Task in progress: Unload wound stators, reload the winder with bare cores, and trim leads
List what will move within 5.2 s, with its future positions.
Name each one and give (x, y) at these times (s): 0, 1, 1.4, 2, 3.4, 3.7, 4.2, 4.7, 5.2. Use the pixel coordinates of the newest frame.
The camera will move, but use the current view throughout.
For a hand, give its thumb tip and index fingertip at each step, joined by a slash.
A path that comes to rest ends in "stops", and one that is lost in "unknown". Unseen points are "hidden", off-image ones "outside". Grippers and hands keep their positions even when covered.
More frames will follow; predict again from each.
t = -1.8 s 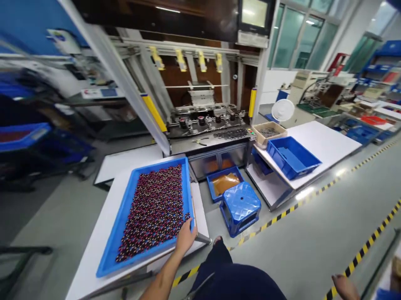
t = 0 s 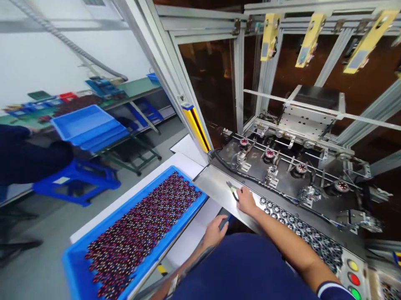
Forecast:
wire cutters with green-black handles: (234, 192) (233, 160) (233, 148) (234, 147) (257, 162) (258, 163) (258, 161) (288, 184) (291, 183)
left hand: (226, 223)/(228, 219) (237, 201)/(238, 201) stops

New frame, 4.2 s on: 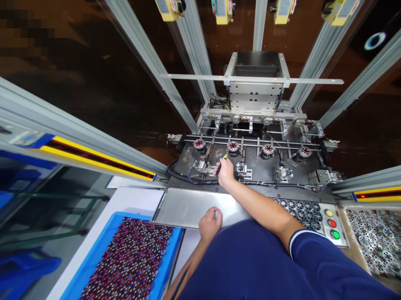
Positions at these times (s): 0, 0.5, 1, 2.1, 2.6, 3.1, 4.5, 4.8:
wire cutters with green-black handles: (223, 160) (260, 174) (264, 169) (301, 175) (301, 172) (302, 176) (228, 209) (228, 209)
right hand: (217, 156)/(215, 159) (258, 172)/(258, 170) (263, 165)/(263, 166) (305, 173)/(302, 171) (307, 168)/(303, 168) (309, 176)/(303, 172) (245, 161)/(243, 156) (236, 153)/(231, 145)

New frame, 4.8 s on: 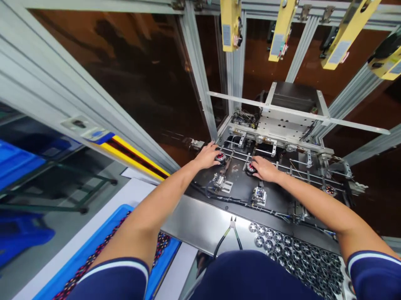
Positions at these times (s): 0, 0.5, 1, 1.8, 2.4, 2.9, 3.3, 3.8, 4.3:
red-wound stator: (220, 156) (218, 157) (219, 157) (219, 154) (224, 260) (242, 279) (248, 281) (248, 279) (245, 297)
red-wound stator: (252, 166) (251, 166) (251, 165) (254, 163) (286, 248) (300, 273) (305, 282) (296, 275) (298, 287)
left hand: (219, 163)/(222, 155) (218, 162)/(219, 157) (222, 156)/(221, 154) (225, 154)/(222, 155) (230, 259)/(205, 287) (249, 285)/(223, 299) (254, 286)/(231, 289) (254, 285)/(231, 281) (254, 296)/(225, 298)
right hand: (254, 174)/(251, 165) (252, 172)/(251, 168) (252, 172)/(250, 167) (248, 164)/(249, 162) (282, 261)/(285, 261) (293, 280)/(312, 288) (296, 283)/(318, 297) (290, 277)/(306, 286) (293, 289)/outside

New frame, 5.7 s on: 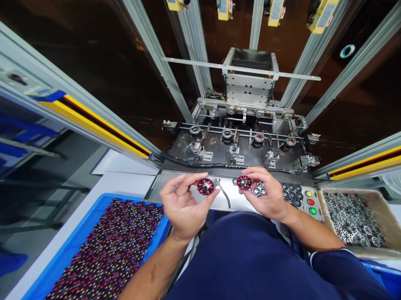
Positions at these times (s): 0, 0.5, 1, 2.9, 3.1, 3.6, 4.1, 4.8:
red-wound stator: (206, 187) (187, 185) (184, 182) hidden hidden (184, 183) stops
red-wound stator: (244, 182) (215, 191) (197, 185) hidden hidden (197, 184) stops
copper-wound stator: (259, 137) (259, 137) (259, 137) (264, 136) (257, 143) (206, 167) (189, 195) (190, 197)
copper-wound stator: (291, 142) (291, 142) (291, 142) hidden (292, 142) (280, 142) (199, 194) (200, 195)
left hand: (218, 190)/(186, 179) (193, 185)/(176, 181) (189, 186)/(179, 180) (266, 138)/(265, 136) (259, 145)/(259, 135) (212, 174)/(196, 162) (194, 197)/(185, 192) (206, 200)/(196, 190)
right hand: (243, 189)/(245, 178) (211, 197)/(209, 189) (203, 192)/(200, 182) unknown

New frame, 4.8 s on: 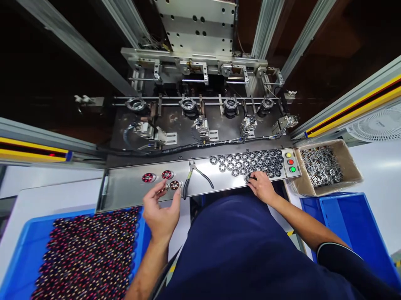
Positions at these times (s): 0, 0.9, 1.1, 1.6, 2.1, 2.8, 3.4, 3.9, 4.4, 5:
bare metal stator core: (251, 177) (223, 178) (215, 179) (203, 176) (191, 184) (154, 169) (118, 94) (131, 99) stops
left hand: (179, 190)/(162, 183) (207, 188)/(204, 185) (204, 184)/(203, 178) (196, 177)/(201, 171) (190, 186)/(197, 173) (154, 176)/(168, 170) (128, 182)/(112, 182) (135, 182)/(117, 181) (137, 182)/(119, 180) (139, 181)/(120, 180)
right hand: (248, 183)/(246, 182) (222, 184)/(222, 185) (214, 187)/(213, 181) (203, 181)/(199, 176) (193, 182)/(193, 190) (154, 164)/(176, 179) (120, 96)/(132, 104) (130, 100)/(138, 105) unknown

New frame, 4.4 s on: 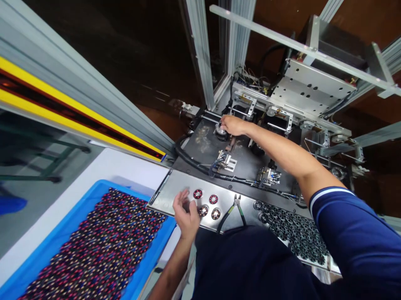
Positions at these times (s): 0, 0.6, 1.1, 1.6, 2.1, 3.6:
bare metal stator core: hidden hidden hidden (270, 225) hidden (289, 228)
left hand: (192, 201)/(181, 191) (194, 200)/(181, 191) (195, 199)/(183, 190) (236, 221)/(233, 212) (259, 236)/(257, 226) (265, 239)/(265, 219)

